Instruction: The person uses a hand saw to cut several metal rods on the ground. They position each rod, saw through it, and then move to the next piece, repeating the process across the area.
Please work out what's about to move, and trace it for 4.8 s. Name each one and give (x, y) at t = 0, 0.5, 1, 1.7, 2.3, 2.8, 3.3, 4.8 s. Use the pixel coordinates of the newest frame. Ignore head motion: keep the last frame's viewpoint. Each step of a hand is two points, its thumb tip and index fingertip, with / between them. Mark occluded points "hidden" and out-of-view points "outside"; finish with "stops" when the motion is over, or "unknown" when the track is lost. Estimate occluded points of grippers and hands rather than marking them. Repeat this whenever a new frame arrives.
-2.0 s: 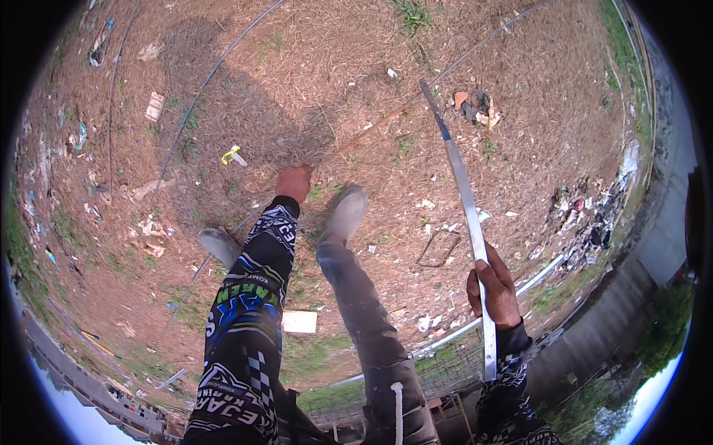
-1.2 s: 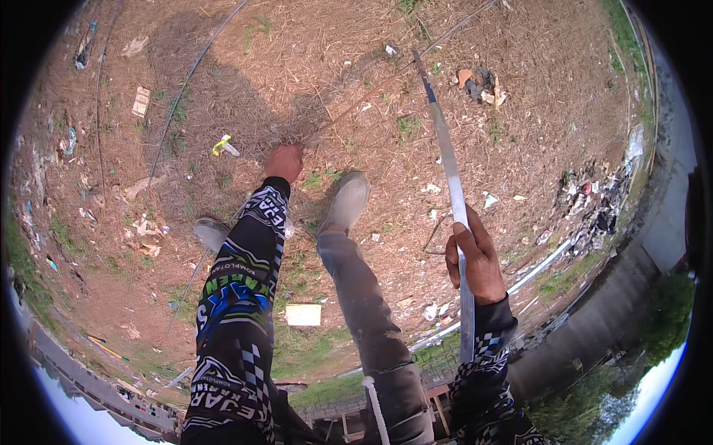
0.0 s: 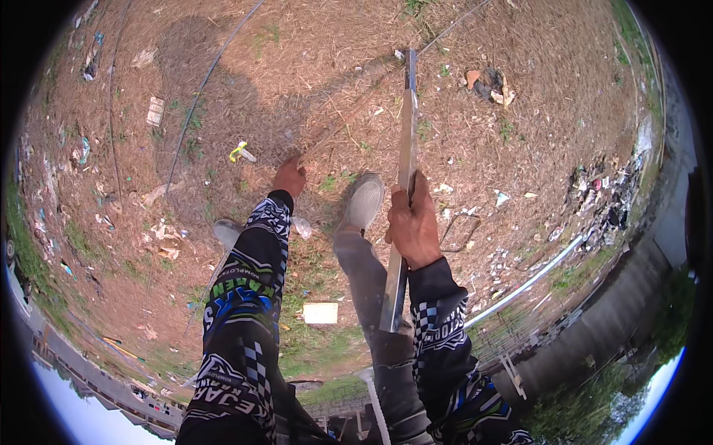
square metal bar tool with blue-banded tip: (405, 172) (424, 220) (379, 236) (336, 229) (413, 231) (402, 231) (351, 223) (460, 240)
long dark steel rod: (336, 128) (332, 139) (312, 155) (312, 155) (344, 141) (335, 133) (330, 129) (342, 127)
left hand: (305, 166)/(302, 154) (311, 175)/(305, 159) (327, 200)/(323, 195) (289, 269)/(310, 279) (323, 163)/(321, 155) (312, 158)/(313, 153) (313, 149)/(313, 149) (308, 245)/(305, 241)
right hand: (406, 189)/(417, 176) (435, 262)/(429, 241) (377, 267)/(383, 249) (329, 253)/(339, 239) (420, 274)/(419, 252) (407, 279)/(410, 255) (338, 273)/(349, 252) (464, 271)/(453, 260)

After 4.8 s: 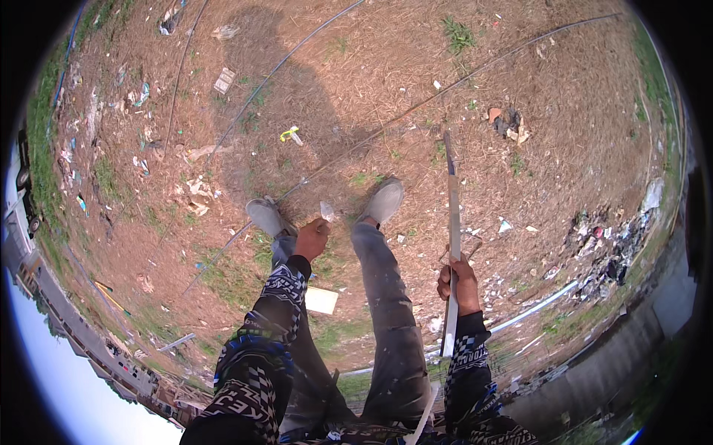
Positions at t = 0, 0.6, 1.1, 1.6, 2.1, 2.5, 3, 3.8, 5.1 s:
square metal bar tool with blue-banded tip: (455, 234) (414, 220) (377, 227) (335, 219) (321, 222) (341, 227) (470, 230) (497, 179) (384, 177)
long dark steel rod: (373, 133) (356, 142) (356, 149) (351, 153) (327, 165) (327, 165) (327, 165) (380, 138) (369, 139)
left hand: (327, 225)/(324, 223) (336, 159)/(334, 153) (340, 164)/(341, 165) (344, 166)/(344, 165) (318, 212)/(325, 223) (314, 221)/(328, 225) (299, 242)/(299, 240) (363, 154)/(361, 147) (341, 167)/(338, 164)
right hand: (455, 258)/(447, 251) (422, 267)/(417, 262) (374, 268)/(372, 262) (315, 250)/(320, 245) (298, 237)/(317, 233) (336, 236)/(338, 234) (472, 252)/(461, 256) (514, 225)/(504, 224) (366, 195)/(375, 194)

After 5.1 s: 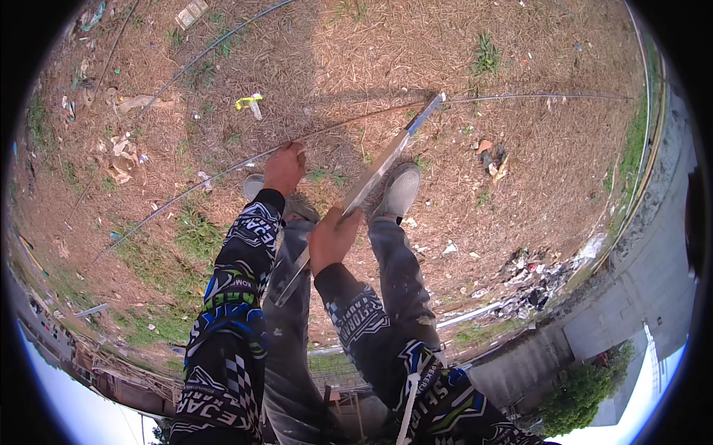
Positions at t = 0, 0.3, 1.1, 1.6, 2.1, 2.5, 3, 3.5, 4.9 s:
square metal bar tool with blue-banded tip: (362, 189) (447, 215) (409, 250) (406, 304) (333, 338) (409, 318) (547, 209) outside (239, 37)
long dark steel rod: (340, 125) (322, 132) (321, 134) (288, 137) stops
left hand: (303, 153)/(299, 148) (265, 173)/(261, 162) (318, 162)/(313, 154) (284, 249)/(284, 250) (250, 324)/(249, 317) (299, 345)/(301, 341) (330, 335)/(335, 326) (192, 232)/(197, 231) (39, 319)/(49, 312)
right hand: (336, 206)/(344, 204) (434, 246)/(428, 242) (417, 299)/(405, 289) (395, 328)/(391, 322) (322, 350)/(322, 347) (408, 327)/(398, 325) (534, 208)/(532, 216) outside (224, 79)/(253, 68)

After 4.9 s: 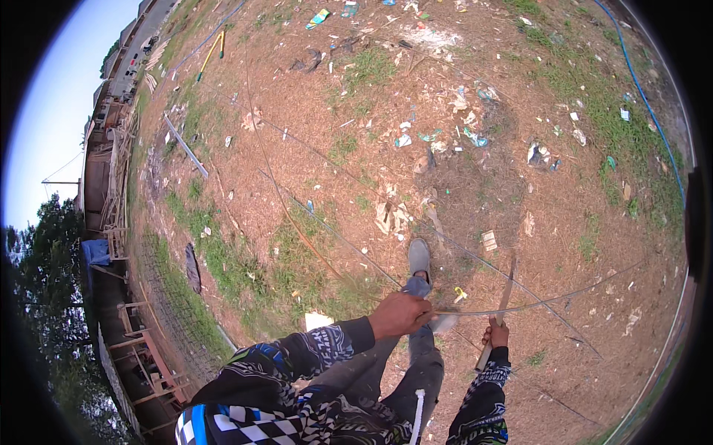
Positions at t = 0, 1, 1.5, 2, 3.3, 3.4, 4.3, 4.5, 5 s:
square metal bar tool with blue-banded tip: (501, 311) (475, 416) (511, 439) outside (434, 342) (433, 347) (397, 357) (392, 358) (385, 345)
long rusty steel rod: (418, 310) (419, 309) (365, 338) (407, 335) (330, 245) (343, 251) (353, 310) (349, 313) (398, 294)
left hand: (430, 317)/(421, 311) (297, 208)/(298, 189) (227, 253)/(210, 249) (137, 290)/(127, 298) (251, 184)/(243, 184) (271, 189)/(265, 183) (290, 253)/(279, 247) (282, 254)/(272, 245) (321, 255)/(313, 250)
right hand: (489, 318)/(492, 319) (508, 417)/(506, 419) (495, 432)/(495, 432) outside (450, 337)/(446, 339) (447, 339)/(442, 341) (400, 348)/(403, 340) (393, 348)/(398, 342) (383, 337)/(384, 329)

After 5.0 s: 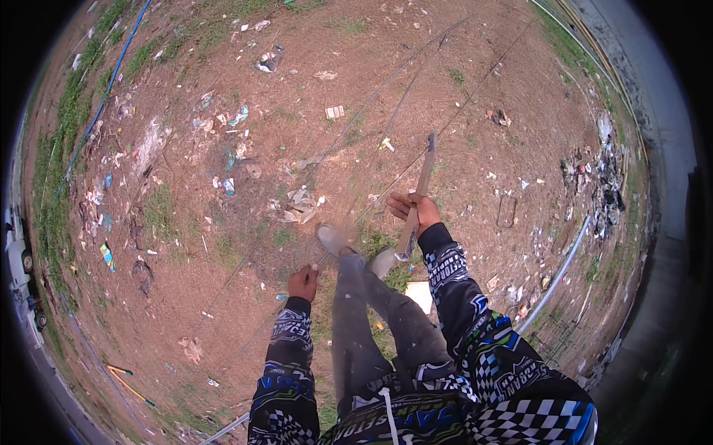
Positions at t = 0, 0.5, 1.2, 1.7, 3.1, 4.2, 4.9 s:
square metal bar tool with blue-banded tip: (420, 195) (407, 282) (362, 273) (341, 268) (302, 260) (291, 261) (303, 272)
long rusty steel rod: (362, 178) (362, 178) (362, 178) (296, 240) (290, 230) (262, 238) (266, 245)
left hand: (317, 267)/(311, 279) (312, 258)/(310, 265) (309, 252)/(307, 255) (307, 247)/(306, 252) (297, 229)/(297, 231) (268, 269)/(266, 262) (273, 262)/(273, 257)
right hand: (411, 197)/(403, 197) (430, 347)/(432, 337) (383, 309)/(380, 309) (351, 297)/(354, 296) (296, 283)/(302, 285) (280, 280)/(287, 283) (304, 293)/(307, 297)

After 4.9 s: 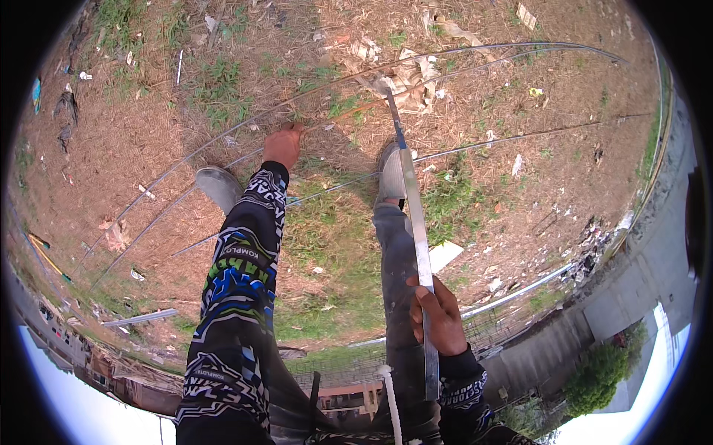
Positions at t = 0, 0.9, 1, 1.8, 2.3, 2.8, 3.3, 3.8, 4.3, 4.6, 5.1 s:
square metal bar tool with blue-banded tip: (420, 234) (303, 198) (296, 195) (468, 207) (447, 230) (345, 206) (306, 200) (408, 222) (419, 239) (432, 236) (365, 227)
long rusty steel rod: (329, 119) (313, 113) (308, 118) (330, 108) (331, 118) (322, 96) (292, 115) (287, 118) (343, 120) stops
left hand: (295, 137)/(298, 128) (291, 128)/(289, 117) (282, 132)/(280, 122) (304, 127)/(301, 118) (304, 135)/(303, 131) (292, 120)/(291, 120) (262, 142)/(261, 128) (251, 145)/(253, 139) (335, 128)/(335, 126) (333, 132)/(336, 126) (334, 132)/(341, 123)
right hand: (422, 288)/(410, 284) (270, 232)/(270, 239) (262, 221)/(264, 231) (470, 278)/(456, 279) (449, 279)/(435, 278) (316, 251)/(315, 260) (279, 233)/(281, 239) (403, 294)/(395, 295) (416, 295)/(401, 293) (427, 289)/(415, 286) (342, 255)/(339, 256)

